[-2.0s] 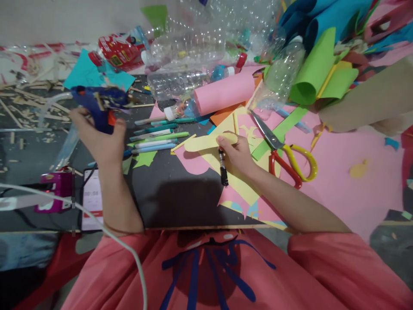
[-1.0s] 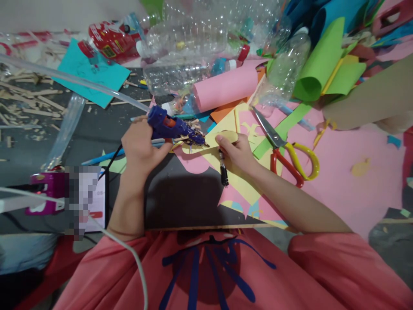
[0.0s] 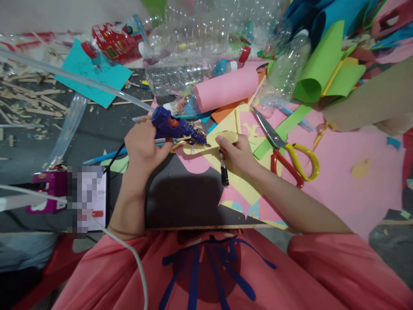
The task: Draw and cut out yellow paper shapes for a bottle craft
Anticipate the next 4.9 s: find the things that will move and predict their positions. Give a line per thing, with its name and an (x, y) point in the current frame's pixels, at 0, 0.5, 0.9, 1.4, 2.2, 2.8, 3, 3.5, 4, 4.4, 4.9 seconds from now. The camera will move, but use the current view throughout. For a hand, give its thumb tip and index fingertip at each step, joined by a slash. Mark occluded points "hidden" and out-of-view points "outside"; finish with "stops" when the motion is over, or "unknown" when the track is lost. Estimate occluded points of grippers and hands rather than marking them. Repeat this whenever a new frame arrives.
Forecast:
blue hot glue gun: (174, 127) (171, 125) (169, 122) (169, 122) (91, 111) (100, 120) stops
small rounded yellow paper cutout: (210, 144) (209, 144) (209, 144) (209, 144) (211, 146) (214, 136) (212, 138) (211, 141) stops
left hand: (167, 139)/(162, 128) (165, 138)/(159, 129) (162, 137)/(157, 127) (161, 135)/(156, 127) (112, 119)/(97, 129) (206, 140)/(202, 136) (205, 142)/(194, 139) (205, 148)/(189, 154) (207, 150)/(193, 155) (207, 150)/(193, 155) (212, 150)/(197, 155)
right hand: (216, 136)/(223, 150) (214, 136)/(223, 151) (215, 136)/(224, 151) (213, 138)/(223, 151) (215, 140)/(221, 153) (224, 132)/(227, 148) (222, 131)/(226, 146) (219, 137)/(226, 153) (215, 140)/(224, 156) stops

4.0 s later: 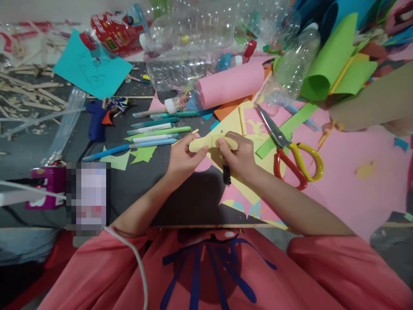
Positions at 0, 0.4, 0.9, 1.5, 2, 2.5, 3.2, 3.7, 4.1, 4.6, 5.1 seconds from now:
small rounded yellow paper cutout: (212, 140) (213, 140) (213, 141) (217, 147) (219, 151) (205, 141) (206, 146) (210, 154) stops
left hand: (209, 148)/(194, 153) (209, 148)/(195, 153) (215, 148)/(199, 153) (212, 144)/(207, 145) (212, 144)/(209, 147) (198, 136)/(190, 141) (201, 140)/(192, 143) (211, 151)/(204, 153) (212, 149)/(204, 152) (213, 150)/(204, 153) (216, 150)/(201, 152)
right hand: (218, 138)/(226, 154) (218, 138)/(227, 154) (217, 139)/(227, 156) (218, 146)/(217, 156) (214, 149)/(213, 157) (234, 132)/(223, 135) (204, 152)/(215, 157) (208, 149)/(213, 153) stops

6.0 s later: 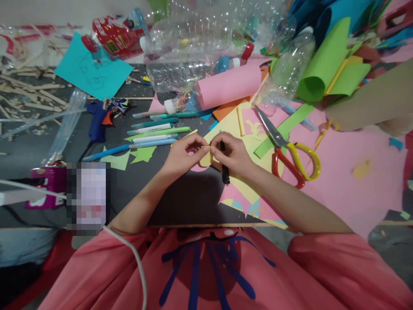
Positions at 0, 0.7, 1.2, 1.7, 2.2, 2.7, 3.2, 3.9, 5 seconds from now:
small rounded yellow paper cutout: (206, 158) (206, 153) (209, 152) (211, 150) (207, 155) (196, 150) (190, 149) hidden hidden
yellow paper sheet: (239, 167) (239, 167) (239, 167) (239, 167) (239, 167) (239, 167) (239, 167) (237, 164) (233, 158)
black pen: (225, 166) (225, 166) (225, 166) (225, 166) (225, 166) (225, 166) (225, 160) (221, 154) (220, 151)
left hand: (215, 150)/(204, 151) (206, 141)/(197, 145) (191, 126)/(185, 144) (193, 127)/(188, 148) (210, 148)/(205, 155) (191, 141)/(188, 148) (188, 141)/(185, 145) (195, 141)/(198, 143) (199, 145)/(193, 152)
right hand: (209, 150)/(213, 152) (212, 143)/(215, 146) (212, 141)/(217, 146) (213, 139)/(218, 144) (209, 143)/(213, 149) (222, 130)/(224, 143) (218, 143)/(215, 138) (221, 136)/(210, 139) (228, 127)/(219, 129)

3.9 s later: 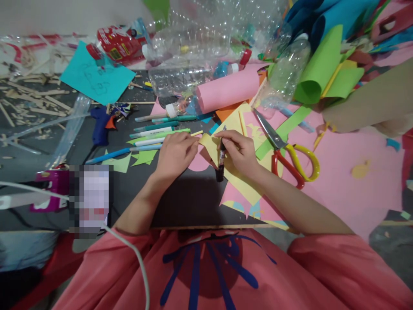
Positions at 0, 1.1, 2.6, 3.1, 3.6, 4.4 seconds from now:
yellow paper sheet: (237, 165) (233, 160) hidden hidden (205, 149) (210, 158)
black pen: (222, 156) (221, 153) (209, 128) stops
left hand: (196, 143)/(199, 145) (200, 147)/(194, 154) unknown
right hand: (221, 139)/(211, 141) (228, 130)/(219, 131) (232, 129)/(222, 130) (221, 142)/(210, 140) unknown

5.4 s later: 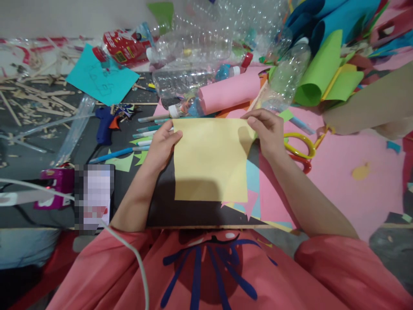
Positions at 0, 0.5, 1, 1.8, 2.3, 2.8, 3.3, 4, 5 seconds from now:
yellow paper sheet: (212, 158) (212, 185) (211, 162) (212, 173) (223, 170) (223, 170) (223, 171) (223, 172) (230, 175)
left hand: (187, 133)/(186, 127) (206, 155)/(203, 150) (187, 137)/(187, 131) (196, 141)/(196, 149) unknown
right hand: (241, 121)/(239, 123) (220, 153)/(218, 157) (242, 127)/(238, 132) (214, 146)/(221, 149) (218, 148)/(232, 146) (224, 145)/(240, 142) (226, 145)/(240, 144) (226, 146)/(241, 143) (207, 148)/(220, 151)

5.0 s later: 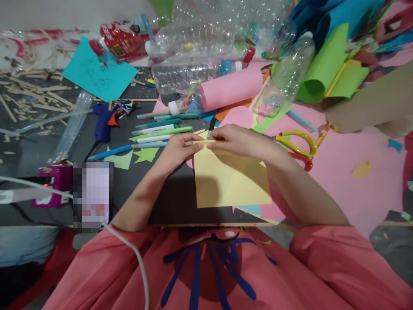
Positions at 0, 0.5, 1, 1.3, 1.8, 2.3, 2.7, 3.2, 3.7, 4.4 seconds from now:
yellow paper sheet: (231, 173) (231, 174) (231, 174) (231, 174) (211, 157) (210, 155) (213, 143) (232, 149) (233, 119) (231, 128)
left hand: (211, 149)/(206, 145) (207, 147)/(202, 141) (209, 142)/(201, 147) (209, 146)/(202, 148) (177, 128)/(174, 134) (173, 127)/(171, 132) (172, 123)/(166, 129) (199, 160)/(201, 155) (198, 137)/(200, 136) (207, 147)/(186, 107)
right hand: (208, 146)/(220, 148) (203, 141)/(215, 146) (204, 142)/(214, 147) (202, 143)/(215, 147) (230, 127)/(244, 132) (235, 125)/(249, 132) (250, 103)/(257, 112) (248, 98)/(258, 108) (277, 65)/(274, 80) (243, 118)/(237, 118)

